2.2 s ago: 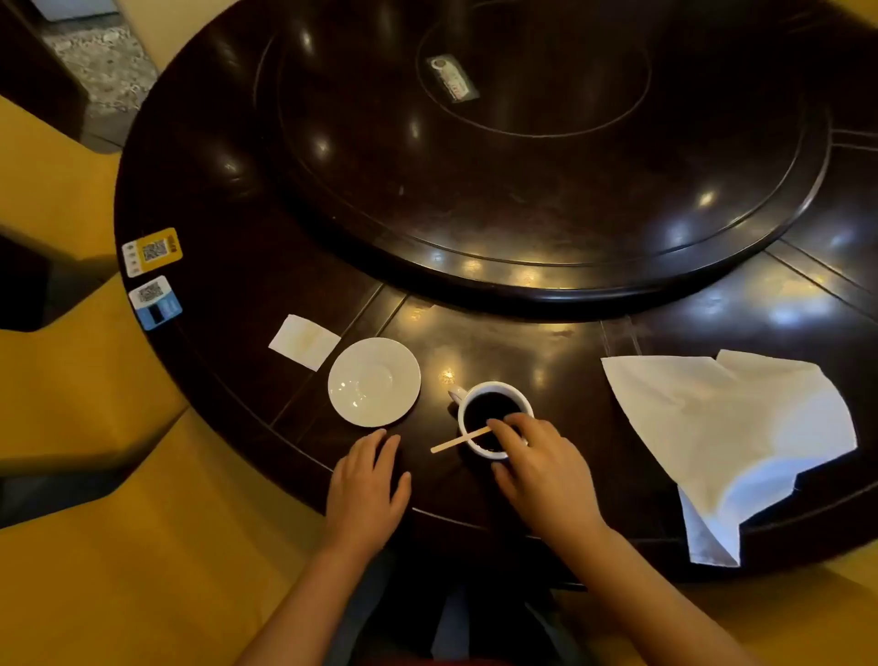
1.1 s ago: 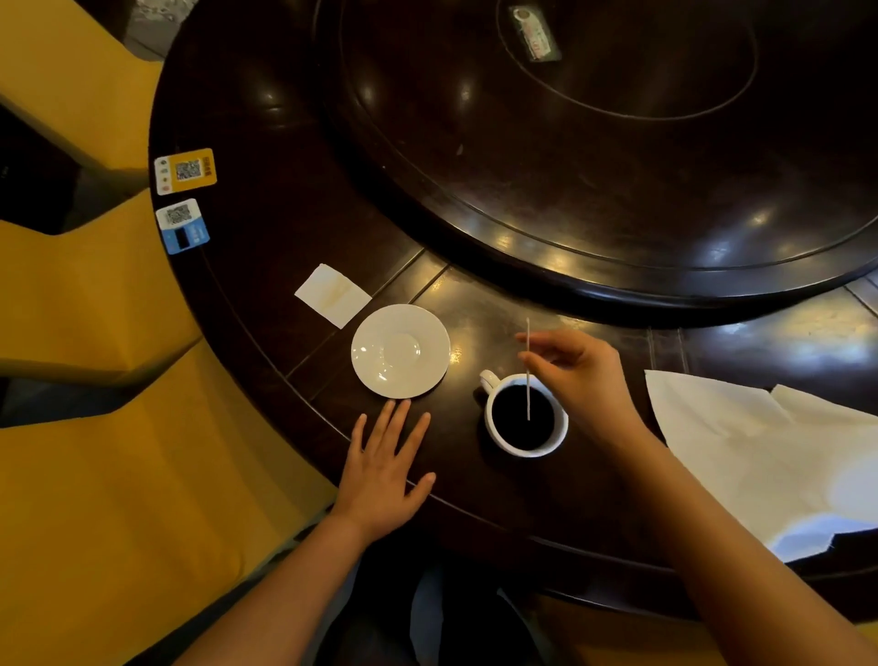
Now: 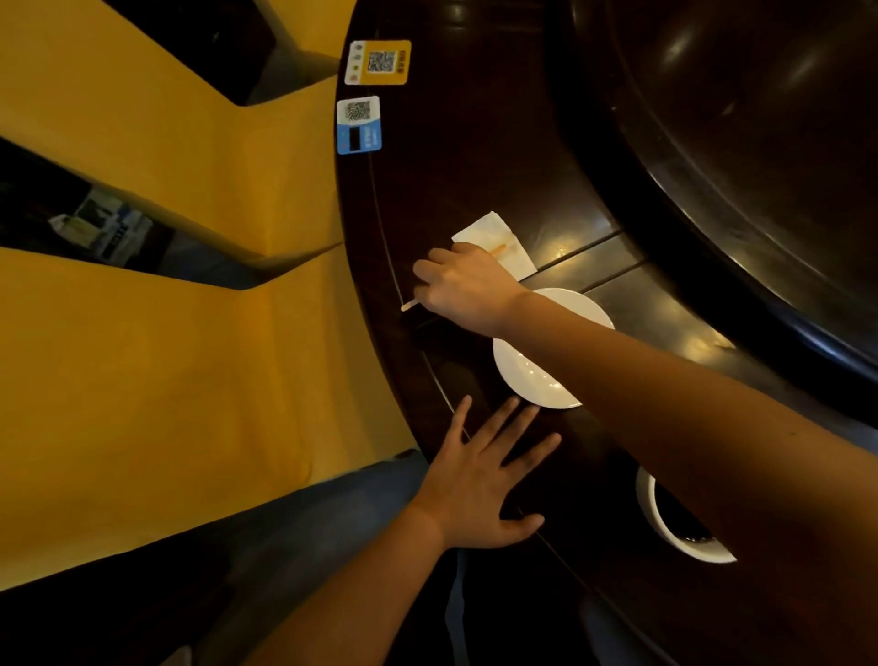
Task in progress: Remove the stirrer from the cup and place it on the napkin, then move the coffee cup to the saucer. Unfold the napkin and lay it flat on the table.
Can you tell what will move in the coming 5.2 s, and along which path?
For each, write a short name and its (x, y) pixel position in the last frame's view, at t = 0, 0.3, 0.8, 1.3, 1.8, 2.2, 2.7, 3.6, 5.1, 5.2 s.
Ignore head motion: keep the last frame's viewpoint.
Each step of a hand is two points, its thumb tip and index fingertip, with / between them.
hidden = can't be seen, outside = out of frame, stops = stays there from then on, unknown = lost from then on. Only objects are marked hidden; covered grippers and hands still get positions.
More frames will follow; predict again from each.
wooden stirrer: (416, 302) (414, 303) (454, 284) stops
white coffee cup: (682, 514) (682, 514) (682, 514) (699, 495) (665, 427) (572, 337) (562, 341) (567, 341) (580, 355) (580, 355)
white cloth napkin: outside outside outside outside outside outside outside outside outside (864, 619)
left hand: (539, 507)/(548, 425) (538, 507)/(548, 425) (540, 511)/(550, 428) (539, 509)/(551, 428) (539, 510)/(552, 428) (539, 510)/(549, 425) (539, 508)/(549, 423) (541, 510)/(552, 429) outside outside
right hand: (439, 294)/(432, 289) (432, 288)/(427, 281) (572, 413)/(592, 364) (644, 522)/(729, 436) (611, 452)/(694, 361) (533, 363)/(590, 275) (524, 363)/(579, 280) (533, 372)/(590, 285) outside outside

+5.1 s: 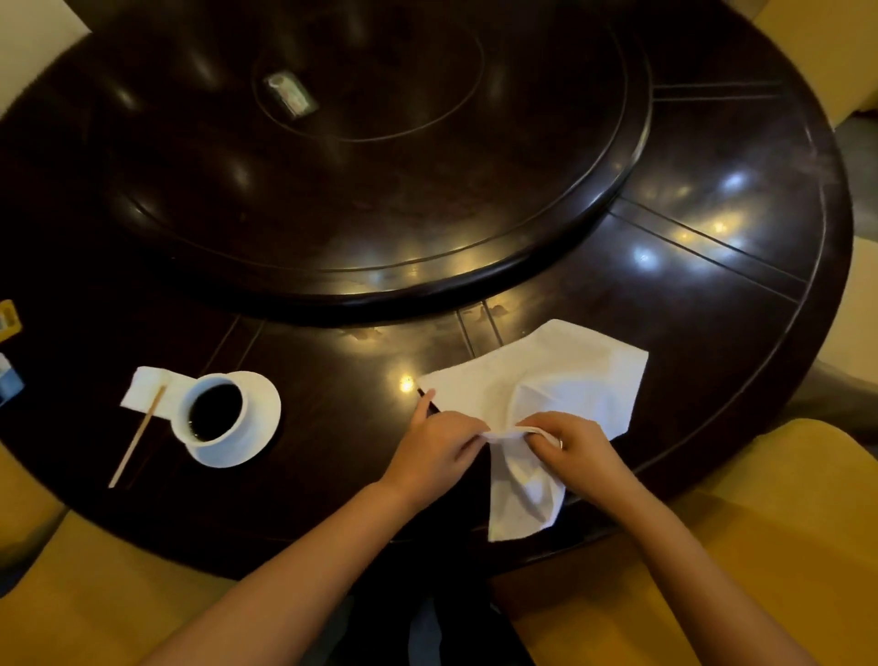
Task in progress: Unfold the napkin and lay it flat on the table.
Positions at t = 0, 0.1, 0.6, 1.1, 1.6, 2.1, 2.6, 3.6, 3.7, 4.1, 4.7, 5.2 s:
white cloth napkin: (542, 405) (513, 413) (419, 409) (383, 415) (380, 145) (406, 266) (433, 351) (442, 392) stops
left hand: (477, 433)/(483, 430) (449, 414)/(457, 414) (347, 323)/(350, 337) (289, 382)/(294, 387) outside (311, 368)/(317, 367) (356, 502)/(355, 506) (391, 475)/(380, 428) (368, 469)/(351, 422) (411, 398)/(397, 359) (378, 383)/(355, 348) (479, 430)/(461, 390)
right hand: (528, 430)/(510, 426) (508, 424)/(491, 413) (498, 347)/(496, 346) (503, 328)/(500, 335) outside (526, 339)/(521, 335) (540, 496)/(532, 484) (494, 466)/(505, 421) (529, 452)/(548, 409) (446, 401)/(453, 362) (537, 352)/(555, 316) (600, 570)/(564, 488)

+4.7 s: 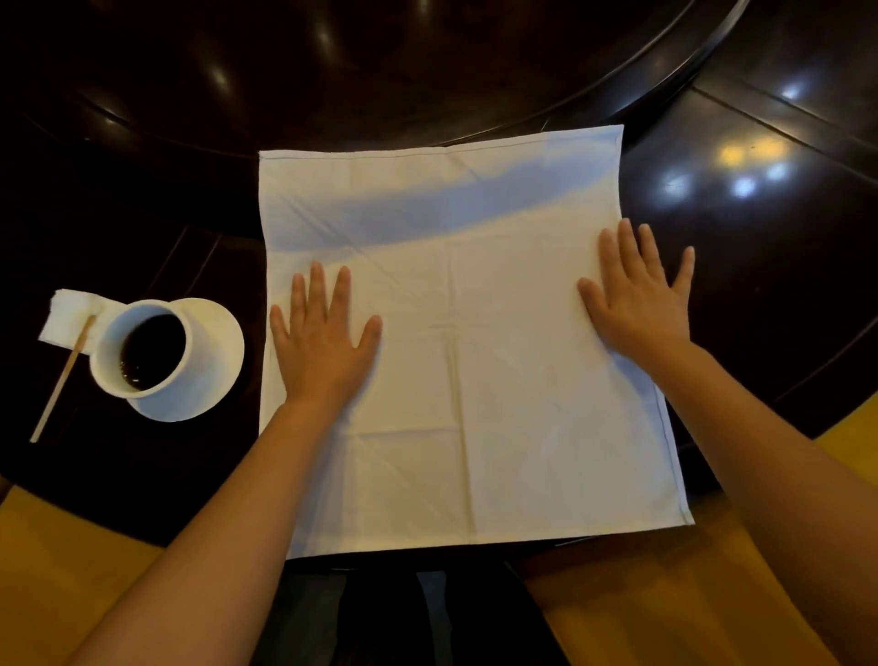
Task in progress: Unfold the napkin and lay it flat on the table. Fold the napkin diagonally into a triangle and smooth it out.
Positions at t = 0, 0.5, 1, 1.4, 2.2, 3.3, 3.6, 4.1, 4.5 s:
white cloth napkin: (453, 330) (453, 330) (478, 359) (449, 349) (420, 304) (470, 366) (465, 378) stops
left hand: (371, 317)/(339, 271) (502, 380)/(478, 328) (553, 449)/(545, 388) (342, 370)/(354, 340) (312, 348)/(286, 315) (414, 446)/(418, 384) (463, 420)/(454, 368) (493, 430)/(465, 362) (493, 425)/(463, 360)
right hand: (581, 280)/(608, 231) (650, 554)/(611, 455) (654, 461)/(635, 457) (438, 255)/(441, 247) (318, 161)/(326, 146) (468, 422)/(487, 355) (476, 417)/(490, 361) (624, 400)/(630, 344) (645, 374)/(674, 323)

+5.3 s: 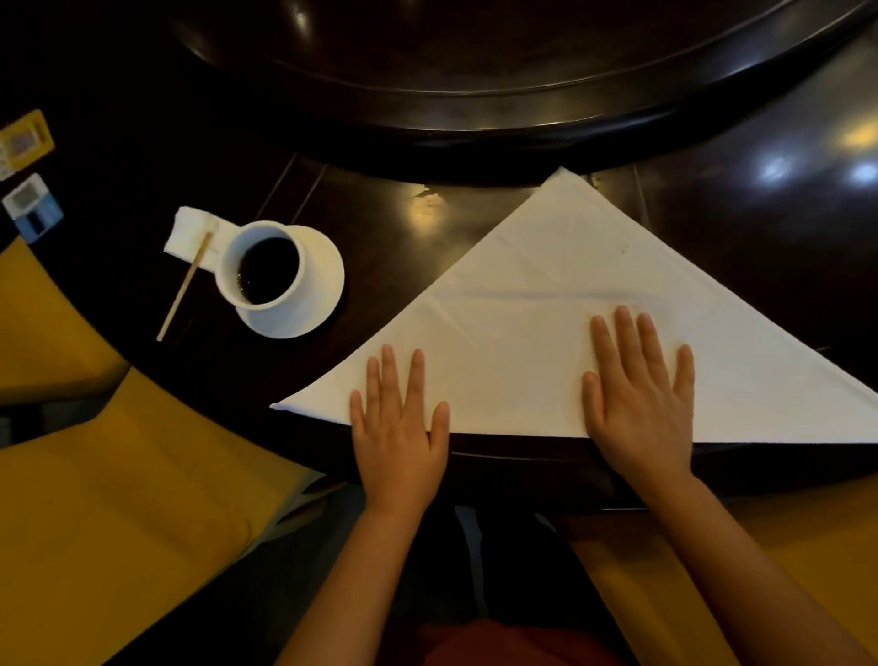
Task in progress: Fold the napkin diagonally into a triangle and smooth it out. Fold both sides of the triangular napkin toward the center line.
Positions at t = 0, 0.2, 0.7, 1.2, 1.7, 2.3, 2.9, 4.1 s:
white cloth napkin: (565, 330) (565, 330) (565, 330) (565, 330) (552, 337) (635, 322) (530, 322) (523, 326)
left hand: (435, 399)/(406, 353) (379, 410)/(335, 373) (532, 371)/(498, 317) (590, 366)/(551, 300) (636, 383)/(618, 312) (642, 375)/(605, 308) (620, 349)/(587, 287) (599, 406)/(577, 345)
right hand: (590, 372)/(607, 317) (588, 371)/(605, 316) (537, 312)/(528, 262) (673, 302)/(701, 244) (830, 422)/(869, 404) (853, 328)/(816, 329) (596, 192)/(608, 215) (567, 225)/(561, 174)

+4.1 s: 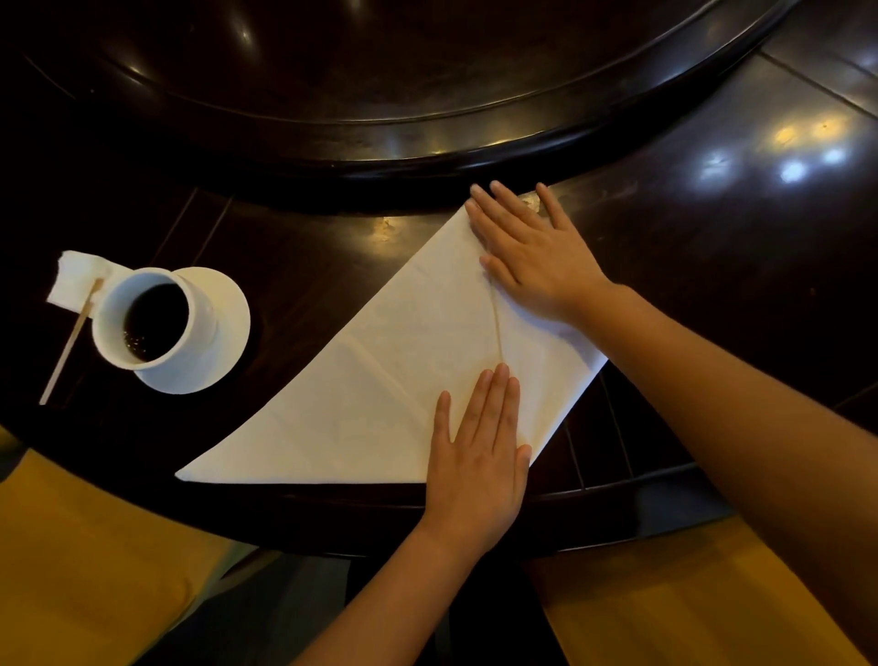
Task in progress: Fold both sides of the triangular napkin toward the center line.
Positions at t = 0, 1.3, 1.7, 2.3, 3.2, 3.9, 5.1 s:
white cloth napkin: (439, 364) (434, 369) (434, 369) (413, 367) (446, 343) (490, 329) (480, 346)
left hand: (525, 441)/(501, 377) (404, 439)/(367, 386) (272, 456)/(219, 424) (185, 459)/(177, 444) (297, 320)/(326, 311) (474, 331)/(458, 268) (499, 498)/(526, 434)
right hand: (481, 254)/(473, 201) (415, 412)/(407, 341) (377, 436)/(367, 371) (370, 438)/(366, 372) (369, 326)/(361, 324) (466, 200)/(472, 196) (489, 252)/(465, 213)

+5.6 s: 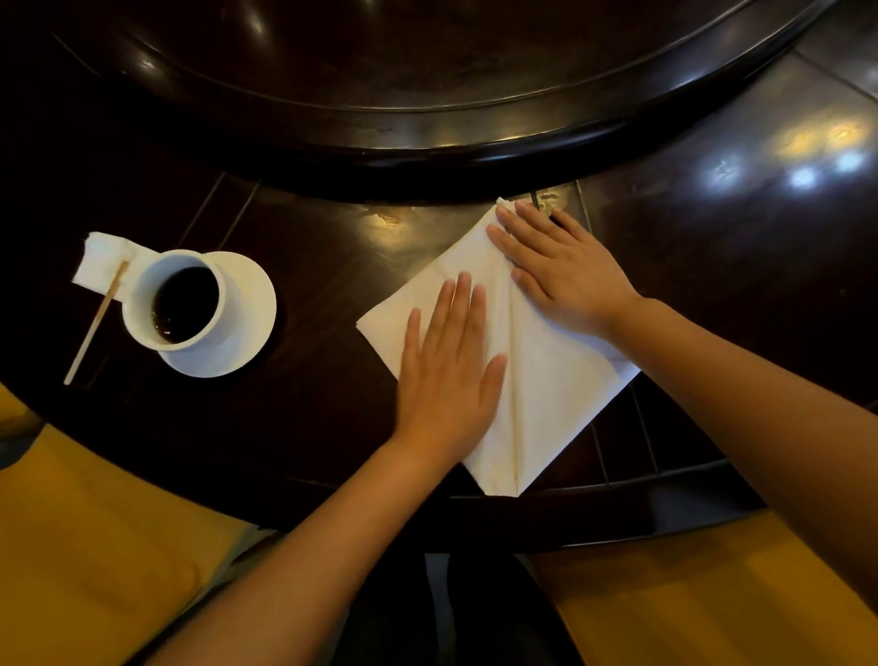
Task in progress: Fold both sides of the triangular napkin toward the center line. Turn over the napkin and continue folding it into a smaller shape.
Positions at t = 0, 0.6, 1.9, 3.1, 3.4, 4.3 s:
white cloth napkin: (505, 343) (505, 343) (495, 368) (499, 339) stops
left hand: (500, 347)/(473, 281) (411, 332)/(375, 282) (442, 285)/(448, 273) (480, 317)/(479, 256) (473, 315)/(466, 257) (491, 485)/(532, 439)
right hand: (514, 268)/(495, 224) (514, 268)/(495, 223) (546, 301)/(563, 293) (494, 324)/(503, 269) (503, 325)/(508, 271) (491, 229)/(509, 174)

